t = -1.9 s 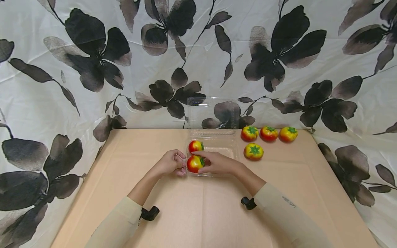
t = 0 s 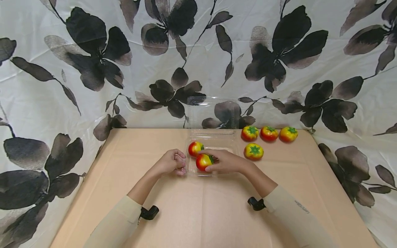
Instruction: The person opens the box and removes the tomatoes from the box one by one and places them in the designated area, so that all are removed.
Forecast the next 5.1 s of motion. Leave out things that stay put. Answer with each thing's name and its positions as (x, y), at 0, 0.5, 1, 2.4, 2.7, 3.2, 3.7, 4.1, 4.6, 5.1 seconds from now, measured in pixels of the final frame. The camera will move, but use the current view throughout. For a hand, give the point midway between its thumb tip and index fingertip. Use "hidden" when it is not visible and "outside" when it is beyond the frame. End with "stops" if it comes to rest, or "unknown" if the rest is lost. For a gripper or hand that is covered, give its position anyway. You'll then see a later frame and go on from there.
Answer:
red and yellow tomato: (204, 163) (218, 158) (241, 150) (278, 147) (278, 149) (277, 152) stops
right hand: (201, 162) (215, 159) (236, 151) (275, 146) (275, 148) (273, 149) (272, 150) (273, 150) (272, 151) (273, 148)

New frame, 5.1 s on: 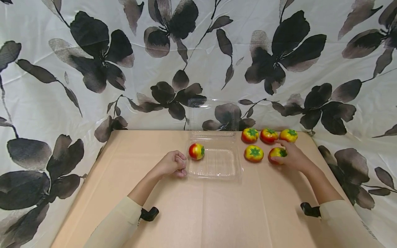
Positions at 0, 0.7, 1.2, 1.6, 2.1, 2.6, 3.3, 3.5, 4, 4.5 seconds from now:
red and yellow tomato: (197, 152) (197, 152) (197, 152) (197, 152) (197, 152) (196, 151) (196, 152) (196, 152) (200, 149) (210, 143)
right hand: (273, 150) (255, 143) (229, 143) (211, 147) (199, 149) (193, 151) (192, 154) (192, 154) (196, 151) (205, 145)

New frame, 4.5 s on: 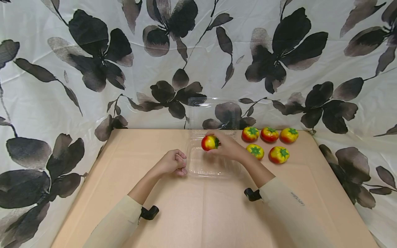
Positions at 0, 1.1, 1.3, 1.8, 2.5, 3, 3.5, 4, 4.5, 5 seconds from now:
red and yellow tomato: (210, 143) (251, 139) (262, 140) (282, 140) (299, 142) (301, 146) (301, 150) (299, 151) (299, 151) hidden
right hand: (205, 144) (250, 139) (259, 139) (277, 139) (295, 141) (300, 146) (299, 150) stops

